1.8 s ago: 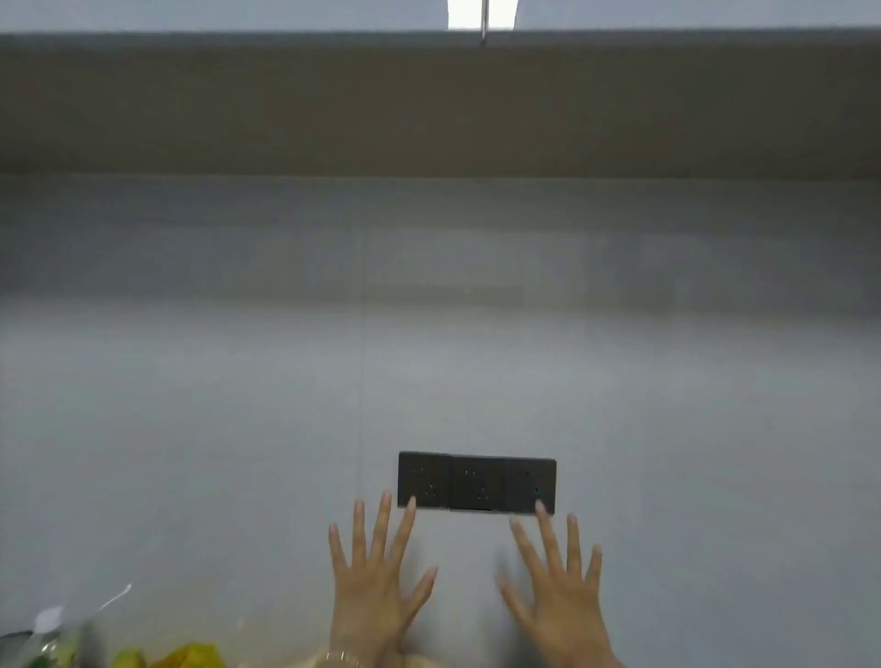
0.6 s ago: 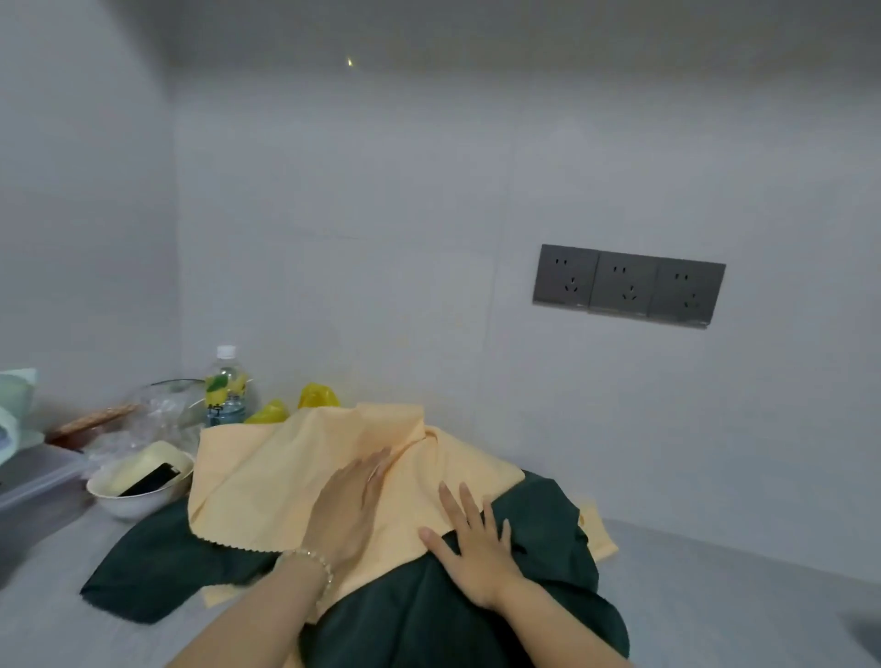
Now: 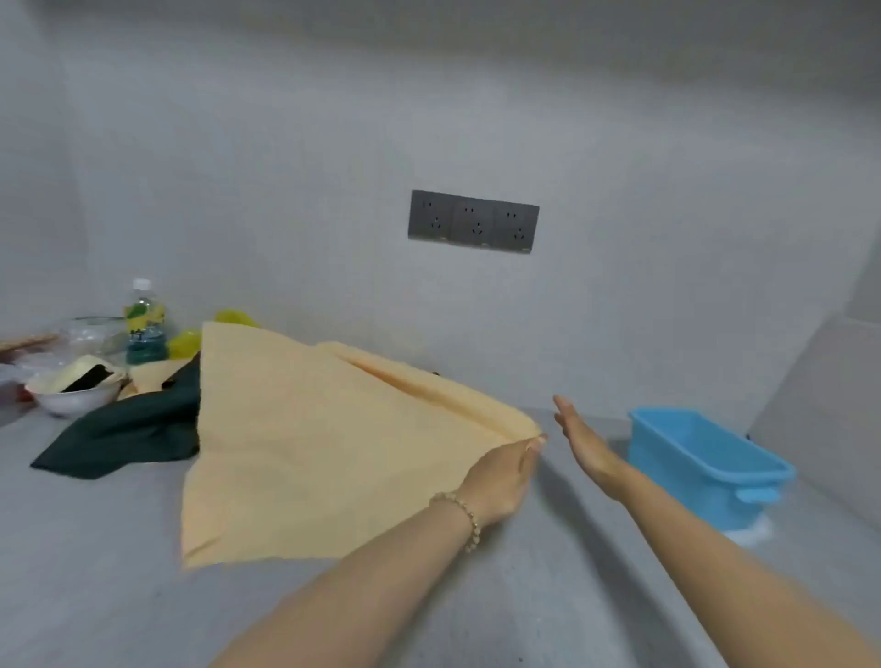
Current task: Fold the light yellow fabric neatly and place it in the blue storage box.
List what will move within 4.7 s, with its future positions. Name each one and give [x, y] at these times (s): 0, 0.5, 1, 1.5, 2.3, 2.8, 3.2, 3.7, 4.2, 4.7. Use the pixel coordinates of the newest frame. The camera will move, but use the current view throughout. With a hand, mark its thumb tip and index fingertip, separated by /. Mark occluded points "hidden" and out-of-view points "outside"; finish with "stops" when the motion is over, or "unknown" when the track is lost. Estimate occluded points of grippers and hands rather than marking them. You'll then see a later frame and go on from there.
light yellow cloth: [330, 448] [408, 542] [461, 502] [464, 528] [462, 535] [463, 509] [462, 509] [466, 544] [463, 528] [459, 530]
left hand: [539, 441]/[544, 435] [448, 515]/[435, 475] [491, 490]/[481, 459] [480, 577]/[479, 512] [451, 663]/[475, 581] [396, 591]/[430, 545] [373, 563]/[360, 573] [365, 575]/[349, 563] [398, 499]/[392, 501] [425, 511]/[429, 521]
right hand: [561, 399]/[555, 396] [510, 502]/[512, 479] [545, 495]/[552, 473] [520, 555]/[515, 512] outside/[494, 602] [558, 614]/[529, 595] [587, 600]/[596, 605] [571, 591]/[583, 588] [547, 523]/[549, 530] [504, 515]/[502, 491]

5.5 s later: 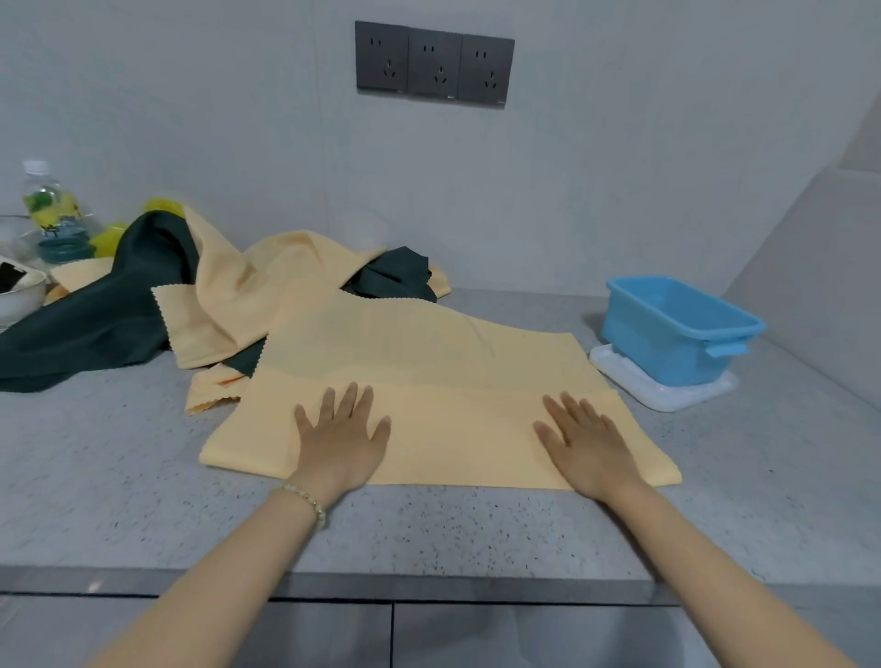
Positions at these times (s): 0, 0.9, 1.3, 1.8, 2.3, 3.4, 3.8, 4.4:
light yellow cloth: [440, 402] [441, 401] [453, 410] [449, 408] [453, 420] [445, 439] stops
left hand: [383, 414]/[367, 382] [375, 354]/[364, 319] [404, 308]/[396, 283] [394, 303]/[382, 306] [385, 361]/[376, 376] [392, 477]/[412, 449] [403, 490]/[406, 474] [400, 410]/[398, 379]
right hand: [539, 422]/[546, 395] [540, 377]/[548, 347] [510, 348]/[505, 309] [520, 327]/[520, 326] [587, 398]/[566, 388] [534, 480]/[519, 458] [494, 483]/[489, 478] [425, 422]/[424, 395]

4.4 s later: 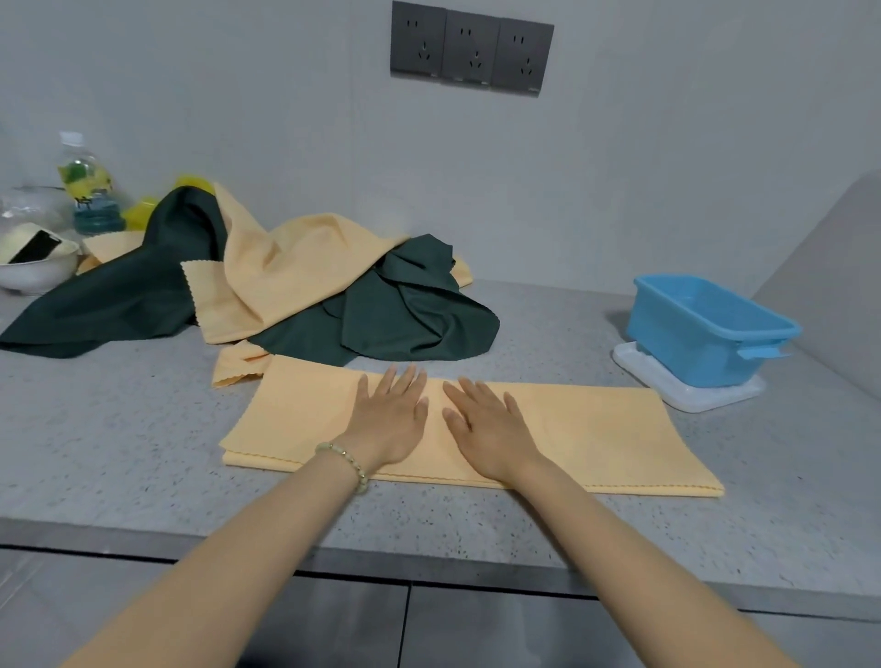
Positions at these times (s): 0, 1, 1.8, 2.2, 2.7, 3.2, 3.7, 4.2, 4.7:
light yellow cloth: [465, 430] [474, 430] [481, 458] [506, 460] [525, 463] [542, 456] [559, 435] [567, 436] [563, 402]
left hand: [422, 395]/[421, 365] [419, 406]/[423, 373] [478, 403]/[484, 412] [492, 411]/[497, 400] [505, 429]/[510, 410] [524, 420]/[529, 390] [536, 386]/[532, 362] [508, 431]/[540, 413] [513, 430]/[534, 435]
right hand: [447, 408]/[446, 381] [544, 413]/[542, 391] [559, 413]/[539, 406] [556, 403]/[544, 394] [566, 420]/[555, 401] [574, 411]/[575, 388] [593, 400]/[576, 387] [645, 467]/[616, 434] [632, 457]/[609, 451]

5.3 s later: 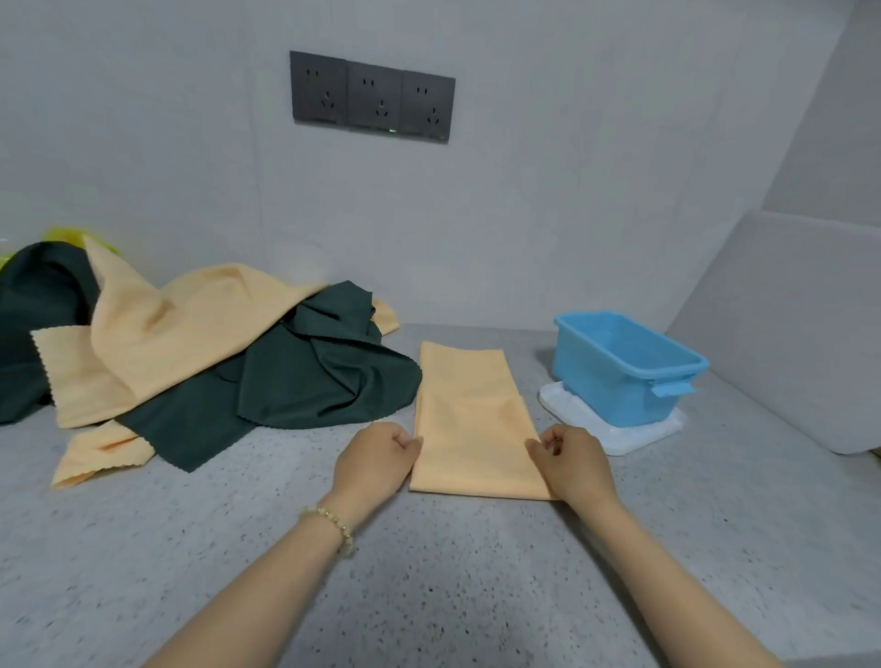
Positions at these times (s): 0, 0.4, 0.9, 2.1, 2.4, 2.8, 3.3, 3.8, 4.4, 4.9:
light yellow cloth: [474, 424] [473, 423] [467, 419] [464, 471] [461, 471] [458, 523] [458, 456] [457, 467] [443, 464] [451, 467]
left hand: [418, 434]/[408, 461] [418, 420]/[403, 431] [458, 444]/[453, 410] [398, 509]/[426, 459] [390, 491]/[436, 446] [385, 536]/[428, 501] [409, 468]/[387, 488] [407, 479]/[385, 501] [406, 421]/[392, 391] [434, 447]/[425, 410]
right hand: [529, 440]/[539, 457] [530, 427]/[544, 433] [482, 437]/[482, 412] [534, 532]/[508, 482] [516, 508]/[488, 478] [526, 567]/[486, 529] [506, 456]/[522, 470] [512, 456]/[528, 467] [489, 424]/[487, 412] [466, 439]/[477, 411]

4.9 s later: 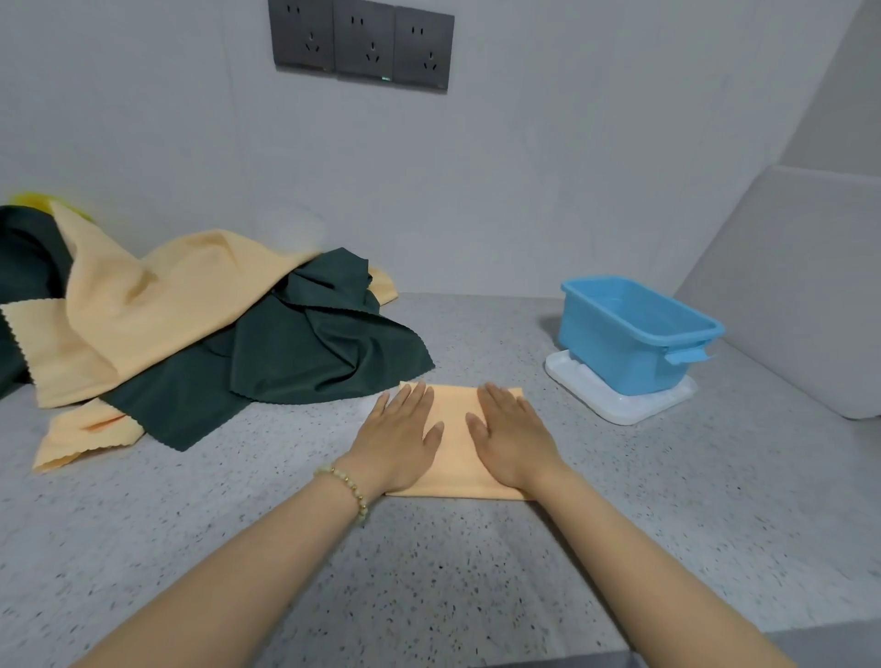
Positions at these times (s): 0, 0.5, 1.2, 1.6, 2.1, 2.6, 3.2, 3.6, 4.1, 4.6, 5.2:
light yellow cloth: [456, 441] [459, 467] [462, 462] [464, 428] [454, 430] [446, 432] [445, 434] [458, 418] [474, 416] [562, 327] [615, 338]
left hand: [438, 420]/[428, 382] [463, 497]/[434, 417] [406, 528]/[417, 459] [402, 444]/[388, 463] [400, 437]/[382, 461] [415, 424]/[422, 384] [417, 424]/[416, 389] [413, 410]/[410, 393] [429, 431]/[448, 447] [550, 273]/[551, 276] [605, 308]/[611, 302]
right hand: [471, 412]/[482, 382] [497, 473]/[492, 427] [536, 513]/[513, 471] [519, 450]/[534, 472] [505, 422]/[520, 410] [433, 420]/[426, 397] [468, 419]/[465, 387] [519, 396]/[524, 382] [465, 425]/[471, 423] [571, 326]/[564, 323] [649, 337]/[631, 323]

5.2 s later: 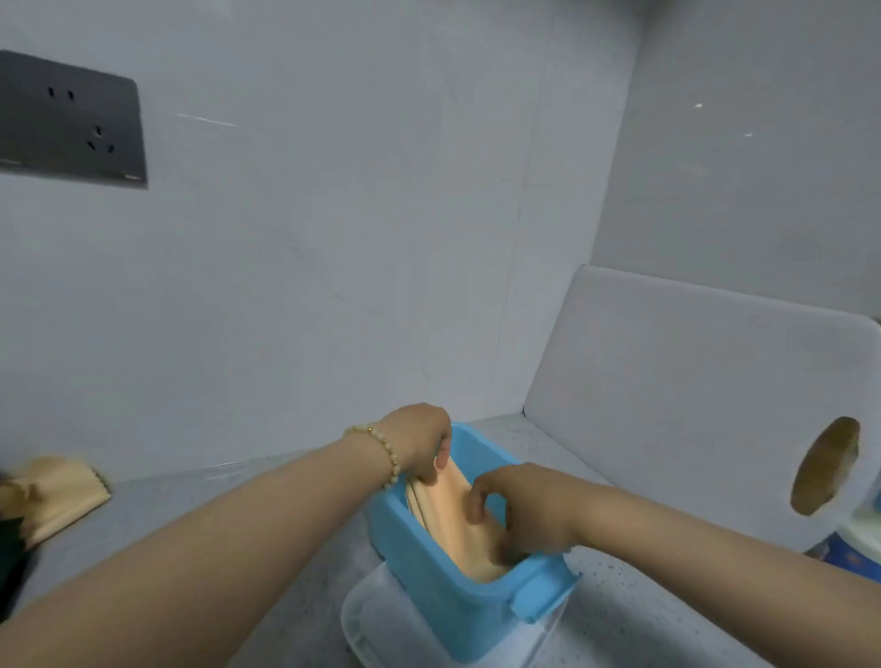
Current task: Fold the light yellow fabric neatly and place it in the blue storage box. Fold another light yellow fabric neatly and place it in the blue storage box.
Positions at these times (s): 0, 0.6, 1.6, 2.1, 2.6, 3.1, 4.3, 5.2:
light yellow cloth: [454, 521] [458, 531] [458, 531] [461, 534] [465, 537] [458, 550] hidden hidden
blue storage box with white lid: [465, 551] [465, 551] [482, 579] [471, 552] [462, 546] stops
left hand: [435, 474]/[443, 462] [384, 406]/[361, 398] outside/[431, 603] [423, 551]/[405, 506] [428, 552]/[433, 547] [386, 485]/[325, 438] outside outside
right hand: [491, 546]/[466, 515] [581, 474]/[601, 424] [584, 495]/[536, 506] [568, 534]/[532, 536] [501, 567]/[504, 558] [542, 474]/[565, 431] outside outside

